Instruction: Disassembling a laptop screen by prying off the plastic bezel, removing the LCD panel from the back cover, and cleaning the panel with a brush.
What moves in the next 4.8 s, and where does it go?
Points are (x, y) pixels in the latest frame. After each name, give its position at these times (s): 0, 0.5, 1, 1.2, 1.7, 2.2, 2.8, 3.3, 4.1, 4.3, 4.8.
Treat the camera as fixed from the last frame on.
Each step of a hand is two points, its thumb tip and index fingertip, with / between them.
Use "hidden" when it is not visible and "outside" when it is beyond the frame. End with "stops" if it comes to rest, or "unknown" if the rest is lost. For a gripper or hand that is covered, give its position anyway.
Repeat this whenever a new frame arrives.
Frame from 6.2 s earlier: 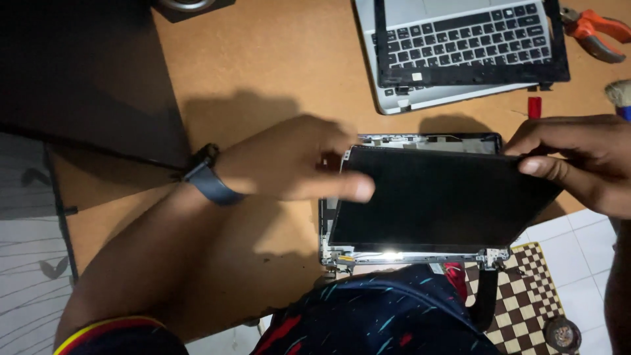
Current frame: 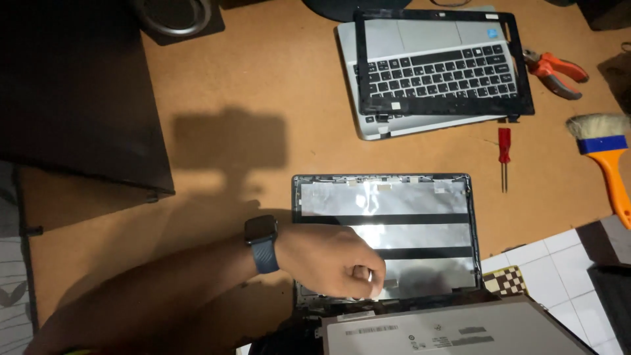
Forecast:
laptop LCD panel: hidden hidden (471, 238) (428, 200) (425, 168) (421, 152) (415, 129) (406, 116) (417, 144) (414, 140) (415, 138)
paintbrush with orange handle: (606, 156) (606, 156) (606, 156) (606, 156) (609, 159) outside (409, 178) (390, 220) (482, 207) outside (624, 142)
foil-lined laptop screen back cover: (386, 239) (394, 222) (409, 255) stops
left hand: (370, 287)/(371, 301) (353, 260)/(368, 258) (320, 128)/(380, 186) (340, 166)/(366, 155) (338, 157)/(361, 140) (353, 171)/(374, 139) (355, 195)/(366, 166) (341, 170)/(358, 165) (328, 164)/(347, 145) (331, 159)/(352, 133) (333, 159)/(362, 129)

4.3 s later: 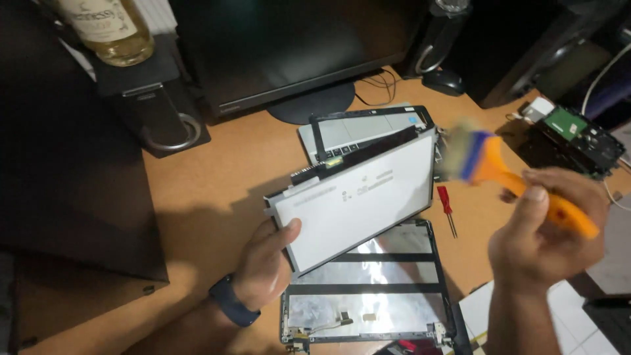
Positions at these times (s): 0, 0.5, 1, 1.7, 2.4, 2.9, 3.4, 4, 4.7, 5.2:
laptop LCD panel: (357, 197) (356, 196) (360, 203) (346, 185) (425, 203) (390, 184) (359, 163) (359, 165) (350, 162) (336, 160)
paintbrush with orange handle: (503, 173) (453, 179) (455, 172) (524, 171) (519, 144) (534, 156) (337, 243) (349, 235) (409, 213) (447, 181)
left hand: (297, 221)/(312, 199) (296, 220)/(318, 195) (318, 233)/(333, 211) (290, 216)/(305, 181) (280, 194)/(300, 225) (330, 249)/(343, 226) (321, 250)/(330, 225) (311, 245)/(331, 208) (306, 240)/(322, 191) (301, 233)/(319, 191)
right hand: (530, 188)/(523, 187) (477, 245)/(465, 241) (501, 195)/(495, 195) (552, 189)/(538, 175) (533, 190)/(520, 186) (496, 138)/(497, 120) (383, 284)/(363, 274) (389, 298)/(376, 276) (447, 253)/(436, 243) (476, 202)/(464, 217)

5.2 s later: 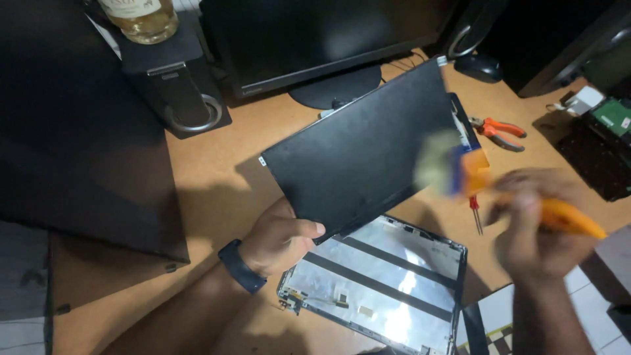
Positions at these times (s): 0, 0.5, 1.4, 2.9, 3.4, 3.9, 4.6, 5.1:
laptop LCD panel: (365, 153) (372, 153) (372, 169) (365, 183) stops
paintbrush with orange handle: (488, 182) (527, 194) (519, 248) (472, 225) (470, 226) stops
left hand: (324, 226)/(344, 184) (325, 228)/(347, 189) (325, 231)/(343, 199) (335, 238)/(343, 224) (337, 240)/(343, 227) (336, 240)/(342, 224) (335, 240)/(338, 226) (335, 241)/(338, 227)
right hand: (515, 206)/(499, 222) (558, 210)/(547, 216) (544, 255)/(547, 258) (441, 222)/(448, 228) (439, 224)/(446, 226) stops

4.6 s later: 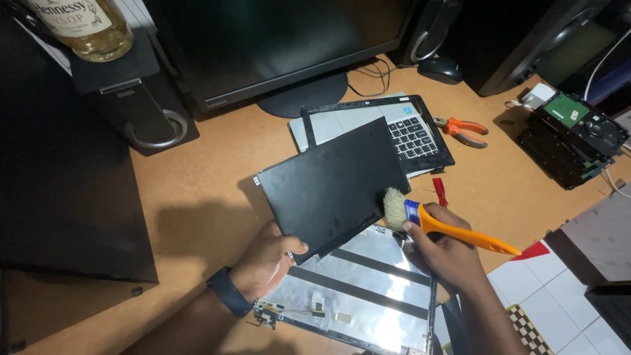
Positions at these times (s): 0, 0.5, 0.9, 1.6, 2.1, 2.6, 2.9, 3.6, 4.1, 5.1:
paintbrush with orange handle: (436, 223) (435, 223) (435, 223) (434, 223) (535, 233) (470, 231) (457, 218) (445, 218) stops
right hand: (407, 222)/(412, 219) (407, 223)/(413, 222) (406, 223)/(413, 220) (406, 223)/(413, 220) (491, 220)/(506, 215) (433, 223)/(436, 217) (426, 214)/(426, 207) (416, 217)/(422, 220) stops

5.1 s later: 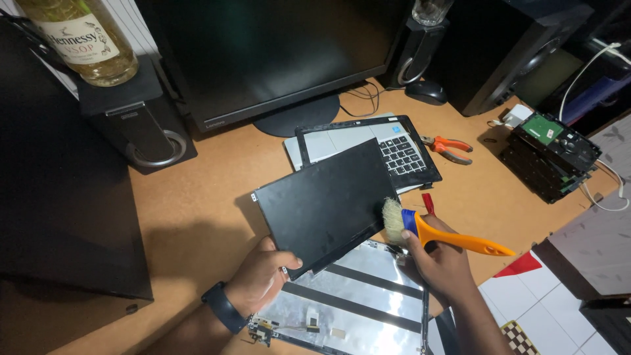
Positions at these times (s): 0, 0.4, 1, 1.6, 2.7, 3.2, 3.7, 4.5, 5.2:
laptop LCD panel: (328, 208) (329, 207) (328, 207) (330, 204) (345, 192) (324, 189) (336, 190) (338, 197) (334, 208)
paintbrush with orange handle: (433, 232) (433, 230) (443, 229) (439, 209) (311, 238) (343, 277) (396, 223) (331, 262) (434, 171)
left hand: (301, 261)/(302, 249) (301, 262)/(306, 245) (301, 261)/(301, 245) (306, 260)/(303, 260) (307, 264)/(317, 250) (299, 266)/(314, 243) (303, 260)/(317, 230) (305, 267)/(315, 233) (308, 268)/(286, 257)
right hand: (404, 232)/(408, 233) (404, 231)/(408, 235) (414, 224)/(417, 226) (410, 207)/(418, 194) (314, 233)/(320, 219) (344, 268)/(333, 251) (371, 236)/(385, 226) (324, 248)/(329, 232) (397, 189)/(405, 176)

